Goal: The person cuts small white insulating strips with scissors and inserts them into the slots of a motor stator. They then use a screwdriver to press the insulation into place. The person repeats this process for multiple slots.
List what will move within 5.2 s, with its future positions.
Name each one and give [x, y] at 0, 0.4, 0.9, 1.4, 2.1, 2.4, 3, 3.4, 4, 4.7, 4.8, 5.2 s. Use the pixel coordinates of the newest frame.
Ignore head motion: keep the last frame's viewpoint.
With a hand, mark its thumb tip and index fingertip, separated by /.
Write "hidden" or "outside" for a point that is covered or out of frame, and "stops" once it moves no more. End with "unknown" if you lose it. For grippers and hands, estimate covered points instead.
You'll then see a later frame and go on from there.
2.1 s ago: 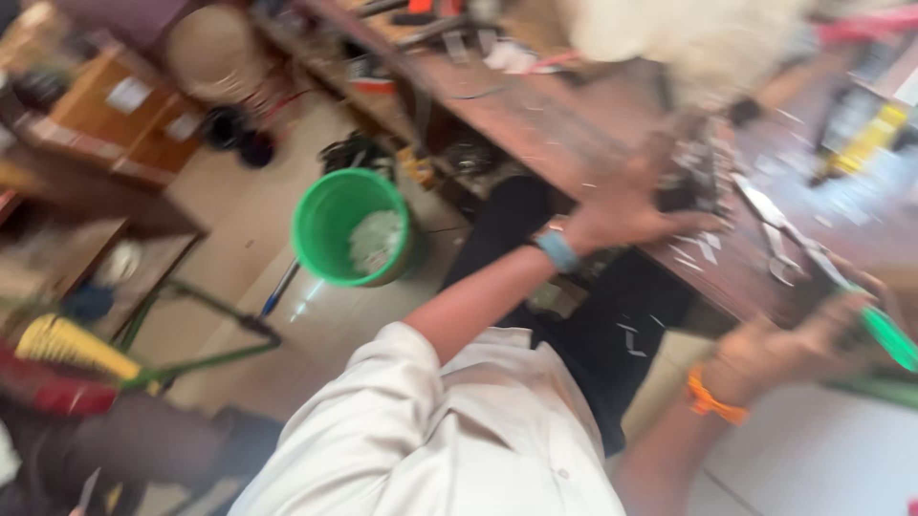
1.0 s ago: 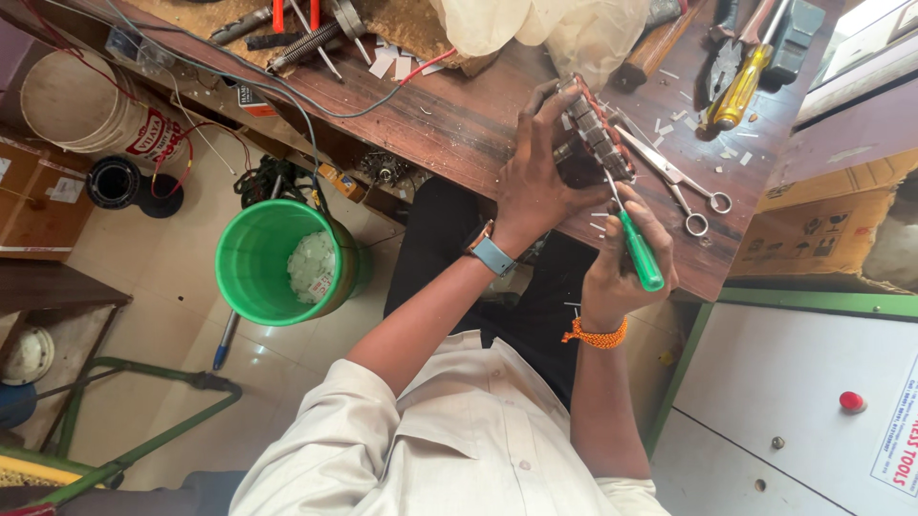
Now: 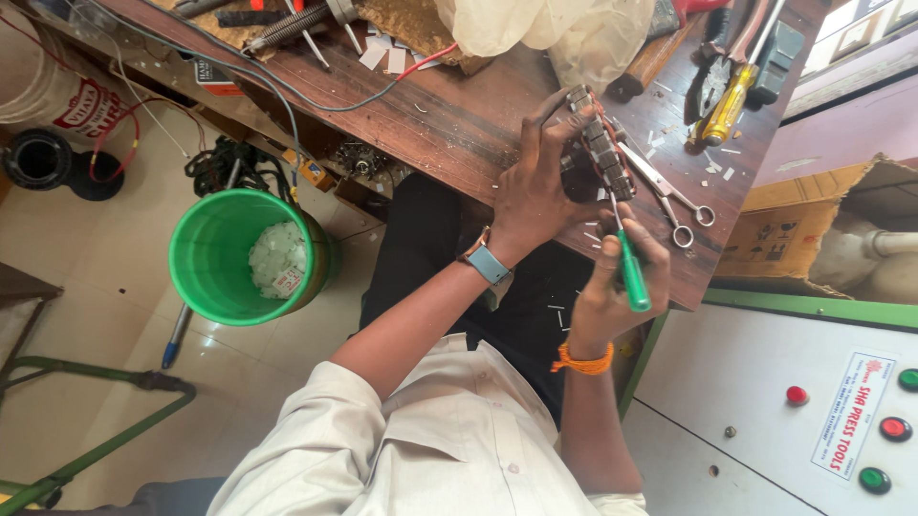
copper-wound motor stator: [598, 145] [602, 147] [604, 152] [604, 156] [604, 164] [603, 155] [606, 159] stops
green-handled screwdriver: [624, 242] [637, 257] [670, 238] [667, 223] [747, 245] [756, 264] [656, 249] [659, 254] [648, 236] [658, 267] [643, 266] [613, 267]
left hand: [620, 209]/[581, 107] [625, 213]/[589, 113] [628, 214]/[597, 120] [627, 222]/[597, 129] [617, 236]/[587, 137] [620, 211]/[578, 96] [628, 225]/[594, 126] [630, 229]/[598, 130] [626, 232]/[602, 139] stops
right hand: [609, 236]/[628, 225] [628, 250]/[644, 237] [656, 235]/[679, 219] [646, 216]/[663, 201] [731, 225]/[733, 218] [755, 255]/[750, 241] [635, 237]/[662, 229] [638, 246]/[667, 238] [627, 224]/[655, 212] [641, 255]/[675, 256] [625, 255]/[657, 261] [599, 254]/[625, 262]

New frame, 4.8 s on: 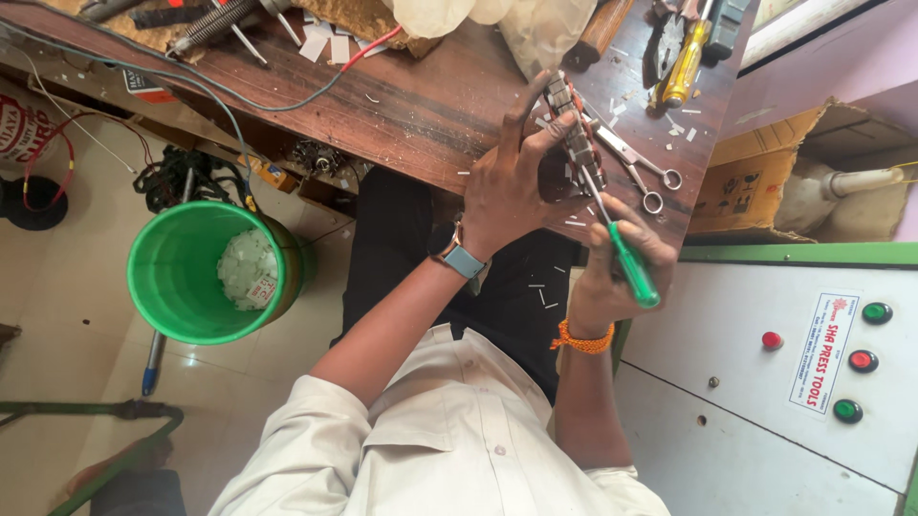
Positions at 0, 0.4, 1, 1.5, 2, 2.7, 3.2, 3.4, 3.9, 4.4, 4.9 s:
copper-wound motor stator: [575, 133] [575, 133] [574, 136] [570, 136] [570, 130] [576, 138] [578, 144] [579, 149] [580, 154] [580, 153] [584, 164]
green-handled screwdriver: [617, 234] [587, 238] [609, 227] [590, 236] [648, 219] [625, 215] [646, 189] [681, 189] [632, 244] [647, 211] [718, 206]
left hand: [595, 195]/[565, 110] [597, 198]/[565, 111] [596, 198]/[571, 118] [583, 199]/[565, 122] [591, 187]/[540, 83] [595, 201]/[552, 106] [595, 202]/[561, 115] [595, 201]/[568, 125] [594, 212]/[571, 133] [596, 212]/[572, 137] [590, 228]/[580, 157]
right hand: [599, 224]/[630, 227] [572, 227]/[599, 231] [588, 222]/[621, 217] [577, 221]/[600, 226] [634, 216]/[655, 208] [603, 207]/[627, 197] [614, 185]/[643, 167] [656, 182]/[680, 163] [612, 238]/[655, 248] [617, 208]/[662, 208] [704, 206]/[749, 197]

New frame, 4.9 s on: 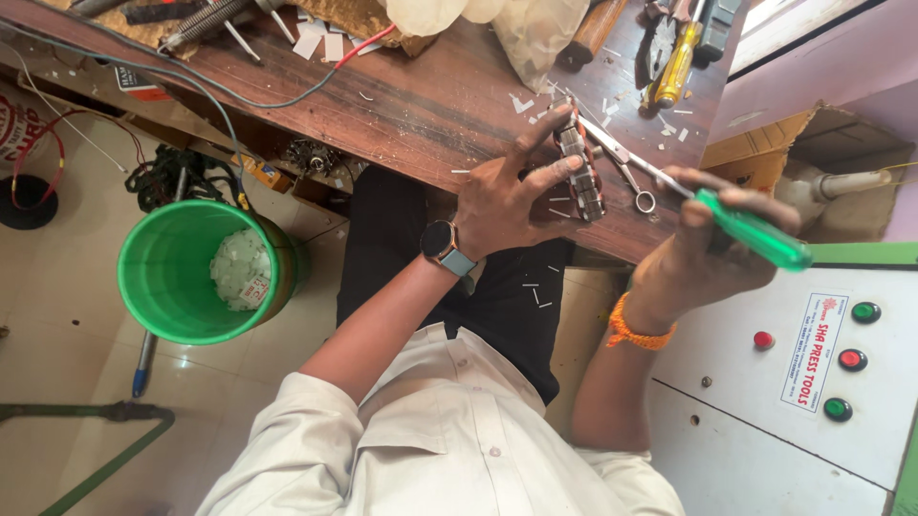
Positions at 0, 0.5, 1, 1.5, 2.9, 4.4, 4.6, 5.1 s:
copper-wound motor stator: [578, 162] [576, 172] [572, 165] [561, 144] [522, 140] [469, 115] [471, 113] [468, 107]
green-handled screwdriver: [710, 202] [684, 173] [603, 101] stops
left hand: [584, 227]/[574, 155] [573, 192]/[563, 112] [539, 141]/[545, 101] [483, 195]/[472, 152] [522, 140]/[552, 104] [575, 145]/[578, 126] [579, 146]/[575, 130] [564, 137]/[564, 120]
right hand: [696, 202]/[740, 193] [677, 157]/[686, 157] [543, 208]/[588, 156] [608, 162]/[582, 147] [645, 287]/[634, 276] outside outside outside

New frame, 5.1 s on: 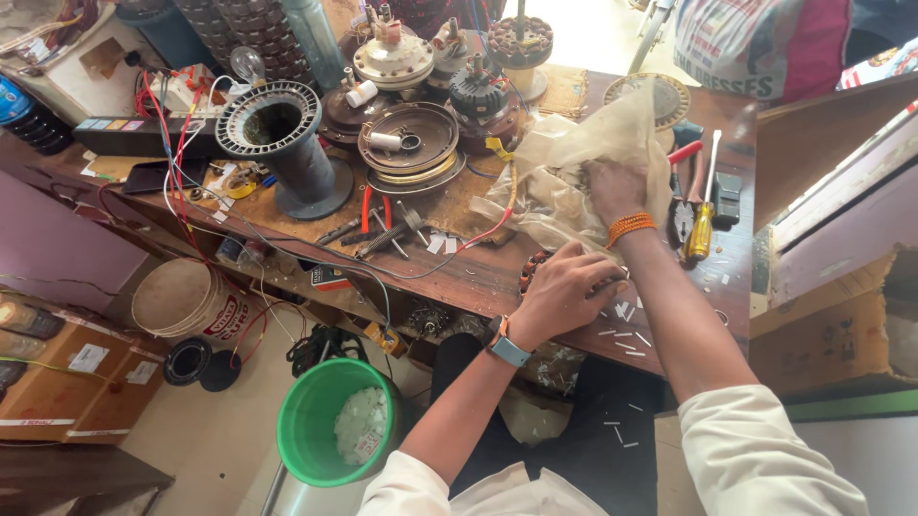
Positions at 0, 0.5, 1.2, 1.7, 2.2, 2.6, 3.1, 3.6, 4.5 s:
copper-wound motor stator: [545, 275] [558, 283] [570, 294] stops
steel scissors: [681, 302] [681, 302] [681, 302] [681, 302] [681, 302] [675, 308] [765, 386] [660, 470] [796, 454]
small white insulation piece: hidden hidden hidden [616, 347] [591, 419] [605, 433] [618, 414] [654, 414] [642, 423]
left hand: [621, 289]/[620, 278] [617, 287]/[617, 277] [592, 266]/[597, 229] [611, 348]/[611, 338] [599, 427]/[594, 407] [607, 439]/[612, 431] [609, 410]/[617, 403] [651, 403]/[653, 409] [645, 427]/[657, 398]
right hand: [582, 157]/[573, 150] [600, 164]/[595, 164] [602, 194]/[616, 163] [625, 354]/[612, 343] [600, 423]/[609, 414] [701, 343]/[721, 331] [747, 448]/[770, 399] outside/[626, 506] [714, 486]/[716, 463]

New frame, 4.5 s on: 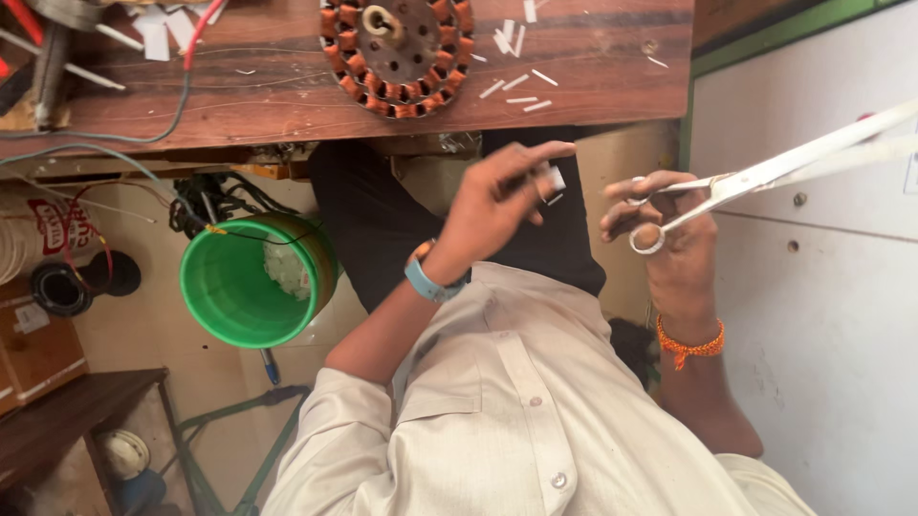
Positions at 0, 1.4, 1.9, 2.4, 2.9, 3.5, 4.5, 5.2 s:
steel scissors: [746, 181] [631, 164] [534, 227] [531, 228] [588, 192] [518, 225] [476, 247] [536, 184]
small white insulation piece: [554, 181] [562, 173] [537, 160] [531, 153] [491, 130] [510, 153] [479, 179] [478, 192]
left hand: [557, 184]/[567, 141] [551, 180]/[558, 154] [530, 149]/[538, 141] [526, 142]/[531, 138] [476, 137]/[481, 133] [496, 153]/[504, 145] [465, 174]/[475, 161] [466, 195]/[477, 183]
right hand: [641, 237]/[641, 198] [570, 184]/[592, 163] [564, 302]/[538, 256] [556, 295]/[541, 258] [564, 262]/[551, 219] [535, 223]/[521, 198] [514, 219]/[509, 191] [533, 193]/[533, 161]

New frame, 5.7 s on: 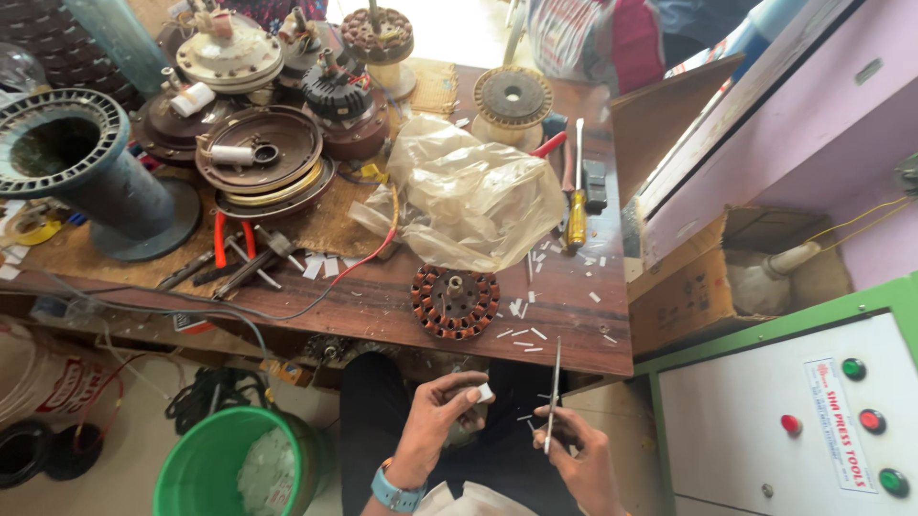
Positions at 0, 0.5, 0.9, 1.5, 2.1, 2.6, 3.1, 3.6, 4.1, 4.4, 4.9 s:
steel scissors: [554, 398] [539, 435] [528, 450] [547, 444] [524, 459] [524, 458] [627, 360] [570, 319] stops
small white insulation piece: [485, 391] [505, 388] [510, 396] [489, 376] [503, 399] [501, 406] [494, 399] [513, 412] [536, 429] [530, 431] [542, 414]
left hand: [477, 396]/[484, 382] [496, 385]/[501, 382] [502, 391]/[507, 389] [483, 379]/[487, 380] [498, 397]/[502, 392] [498, 399]/[502, 401] [484, 398]/[488, 391] [504, 411]/[477, 338] [526, 426]/[529, 411] [523, 429]/[526, 430] [478, 331]/[443, 302]
right hand: [541, 440]/[539, 413] [533, 514]/[519, 477] outside/[516, 500] outside/[528, 492] outside/[512, 504] outside [623, 420]/[637, 374] [527, 407]/[523, 390] [539, 431]/[547, 425] [530, 433]/[540, 431] [547, 412]/[553, 398]

